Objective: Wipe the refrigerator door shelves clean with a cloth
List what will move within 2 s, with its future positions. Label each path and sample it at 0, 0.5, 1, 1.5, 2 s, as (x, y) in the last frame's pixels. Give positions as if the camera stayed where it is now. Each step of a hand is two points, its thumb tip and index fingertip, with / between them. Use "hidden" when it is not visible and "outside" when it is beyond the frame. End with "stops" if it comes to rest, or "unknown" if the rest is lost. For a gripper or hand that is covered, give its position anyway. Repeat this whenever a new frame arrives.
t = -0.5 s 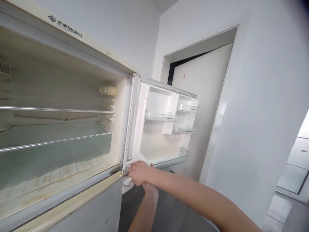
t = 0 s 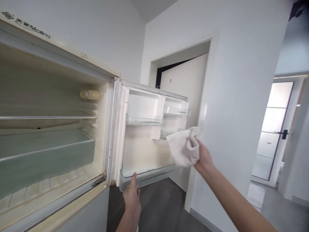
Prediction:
white cleaning cloth: (184, 147) (248, 116) (224, 104) (221, 135) (206, 178)
refrigerator door with clear shelves: (152, 134) (154, 141) (158, 143) (157, 138) (159, 136)
left hand: (136, 173)/(135, 183) (125, 185)/(111, 182) (142, 201)/(144, 187) (142, 201)/(143, 190) (141, 200)/(145, 187)
right hand: (191, 136)/(188, 139) (255, 109)/(250, 110) (225, 98)/(218, 99) (221, 133)/(215, 132) (205, 175)/(202, 173)

